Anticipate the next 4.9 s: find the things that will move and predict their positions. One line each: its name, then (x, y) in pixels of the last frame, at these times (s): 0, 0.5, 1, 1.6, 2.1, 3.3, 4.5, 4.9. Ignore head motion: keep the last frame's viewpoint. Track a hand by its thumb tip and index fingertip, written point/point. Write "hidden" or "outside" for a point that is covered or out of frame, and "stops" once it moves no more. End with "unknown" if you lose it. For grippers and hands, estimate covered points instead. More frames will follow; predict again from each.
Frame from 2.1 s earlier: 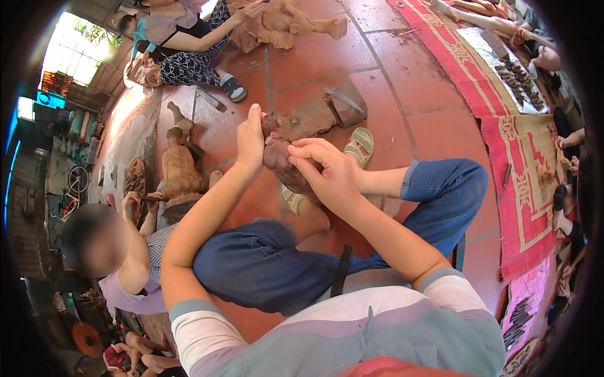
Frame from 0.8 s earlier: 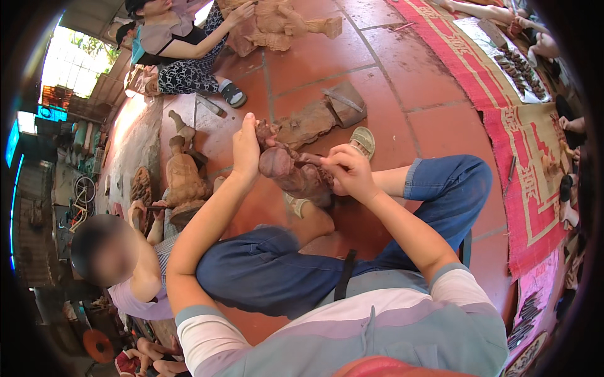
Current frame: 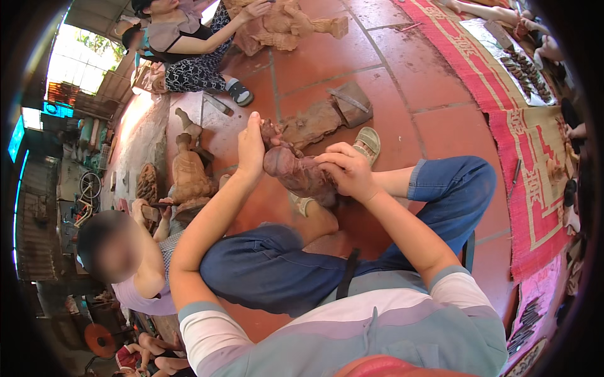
dark reddish carved wooden statue: (299, 174) (302, 174) (299, 176) (291, 180) (282, 176) (283, 172) stops
thin brown sanding stick: (311, 162) (319, 158) (312, 151) (269, 159) (270, 158) (273, 145) (272, 143) (276, 168)
right hand: (321, 166)/(317, 157) (329, 163)/(326, 155) (319, 163)/(317, 157) (280, 165)/(284, 158) (280, 162)/(287, 156) (283, 150)/(286, 147) (284, 153)/(289, 150) (288, 163)/(293, 161)

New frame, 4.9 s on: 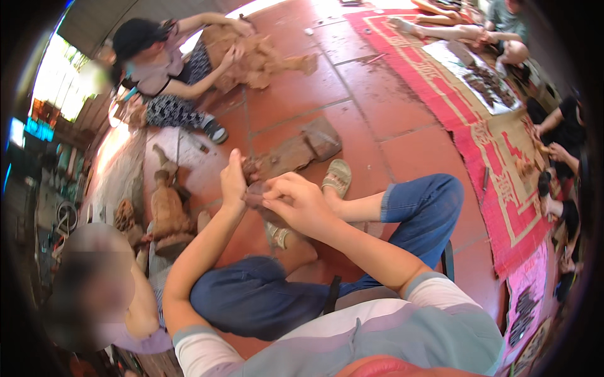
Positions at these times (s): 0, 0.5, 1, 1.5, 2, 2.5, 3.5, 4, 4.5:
dark reddish carved wooden statue: (264, 204) (275, 209) (268, 207) (281, 204) (275, 203) (273, 214) (278, 201) (275, 205) (282, 201)
thin brown sanding stick: (257, 199) (251, 172) (261, 189) (304, 185) (295, 179) (252, 191) (291, 177) (330, 158) (344, 163)
left hand: (232, 148)/(250, 160) (231, 146)/(247, 159) (232, 147)/(251, 161) (236, 146)/(248, 160) (227, 147)/(243, 162) (225, 152)/(243, 167) (230, 144)/(244, 161) (229, 148)/(245, 162) (249, 209)/(258, 181)
right hand: (268, 194)/(272, 192) (268, 181)/(271, 182) (266, 186)/(270, 187) (307, 190)/(308, 186) (299, 184)/(299, 177) (276, 189)/(272, 179) (295, 177)/(293, 172) (339, 167)/(339, 163) (346, 173)/(348, 161)

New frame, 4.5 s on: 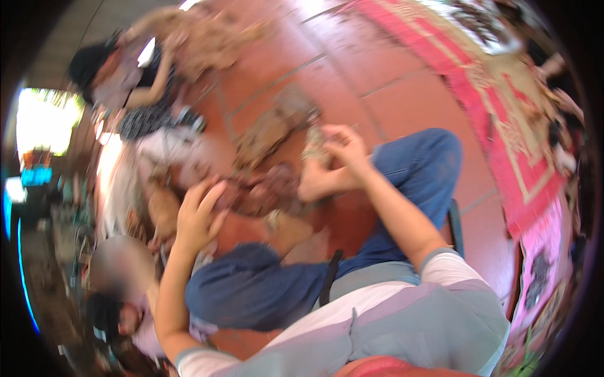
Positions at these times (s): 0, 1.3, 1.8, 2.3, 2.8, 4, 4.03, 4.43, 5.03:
thin brown sanding stick: (321, 132) (307, 141) (315, 141) (299, 152) (290, 181) (272, 190) (269, 191) (253, 184) (290, 191)
left hand: (223, 210)/(221, 183) (181, 183)/(187, 179) (197, 137)/(202, 127) (189, 157)/(207, 155) (191, 157)/(209, 159) (205, 144)/(219, 146) stops
right hand: (325, 144)/(325, 130) (311, 153)/(309, 140) (319, 155)/(313, 142) (302, 167)/(296, 155) (295, 192)/(284, 178) (289, 201)/(281, 192) (286, 199)/(278, 190) (273, 201)/(263, 185) (307, 198)/(302, 191)

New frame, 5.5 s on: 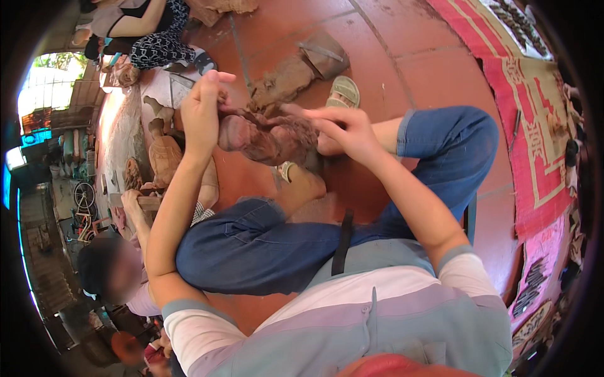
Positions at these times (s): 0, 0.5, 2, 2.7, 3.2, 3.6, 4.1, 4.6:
dark reddish carved wooden statue: (264, 141) (265, 143) (277, 134) (286, 116) (303, 104) (280, 92) (266, 94) (268, 98)
thin brown sanding stick: (297, 112) (306, 139) (379, 98) (411, 115) (400, 110) (392, 107) (376, 109) (321, 105)
left hand: (212, 74)/(232, 81) (210, 73)/(230, 82) (334, 199)/(328, 181) (259, 87)/(230, 64) (279, 54)/(244, 50) (245, 45)/(222, 50) (206, 64)/(196, 69) (211, 62)/(205, 67)
right hand: (317, 134)/(308, 126) (320, 146)/(314, 140) (383, 98)/(378, 84) (418, 117)/(411, 93) (407, 111)/(399, 91) (399, 105)/(389, 88) (382, 103)/(373, 93) (326, 110)/(322, 107)

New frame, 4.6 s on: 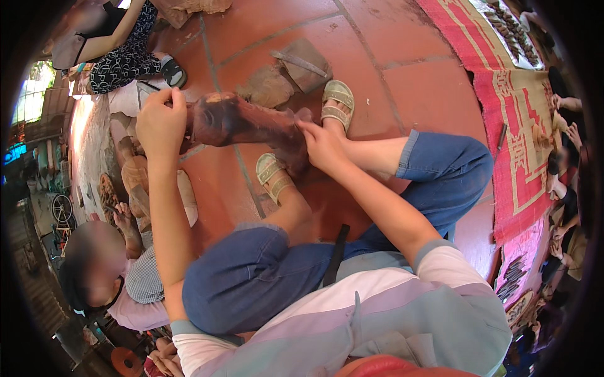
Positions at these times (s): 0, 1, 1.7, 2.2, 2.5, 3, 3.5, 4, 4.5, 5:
dark reddish carved wooden statue: (243, 123) (244, 122) (249, 118) (243, 128) (244, 134) (239, 162) (239, 164) (239, 170) (240, 170) (244, 175)
thin brown sanding stick: (300, 123) (297, 117) (301, 117) (297, 116) (295, 118) (315, 124) (289, 135) (292, 148) (289, 146) (328, 143)
left hand: (177, 89)/(171, 94) (181, 87)/(174, 92) (185, 76)/(179, 82) (175, 98)/(169, 103) (173, 115)/(170, 118) (154, 166)/(158, 169) (160, 176)/(162, 174) (165, 184)/(167, 183) (162, 185)/(164, 185) (159, 194)/(162, 194)
right hand: (306, 130)/(301, 125) (307, 130)/(302, 121) (304, 142)/(302, 121) (304, 137)/(301, 114) (306, 146)/(300, 120) (328, 136)/(322, 121) (304, 165)/(298, 141) (303, 173)/(297, 150) (300, 170)/(291, 148) (332, 154)/(325, 135)

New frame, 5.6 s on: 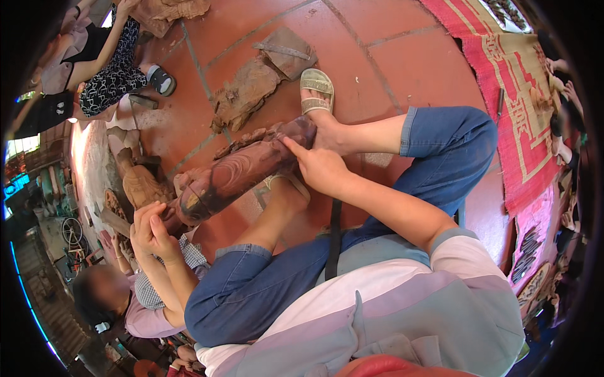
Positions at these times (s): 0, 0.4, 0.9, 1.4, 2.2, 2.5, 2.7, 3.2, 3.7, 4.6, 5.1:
dark reddish carved wooden statue: (238, 172) (238, 176) (239, 181) (237, 181) (226, 186) (226, 192) (224, 194) (226, 192) (223, 192) (239, 180) (231, 190)
thin brown sanding stick: (282, 139) (285, 152) (286, 146) (277, 138) (289, 130) (287, 136) (289, 135) (284, 137) (282, 134) hidden hidden
left hand: (302, 184)/(295, 177) (187, 225)/(189, 209) (166, 243)/(165, 217) (165, 242)/(169, 218) (175, 227)/(175, 208) (177, 225)/(175, 211) (180, 222)/(177, 210) (180, 221)/(176, 208) (179, 218)/(175, 207) (173, 222)/(174, 209) (172, 224)/(172, 210)
right hand: (302, 160)/(287, 139) (306, 171)/(288, 152) (307, 169)/(289, 150) (301, 154)/(280, 141) (303, 136)/(289, 132) (293, 139)/(289, 138) (296, 135)/(293, 133) (288, 135)/(286, 135) (291, 135)/(286, 135) (284, 138)/(286, 138) (278, 136)/(278, 137)

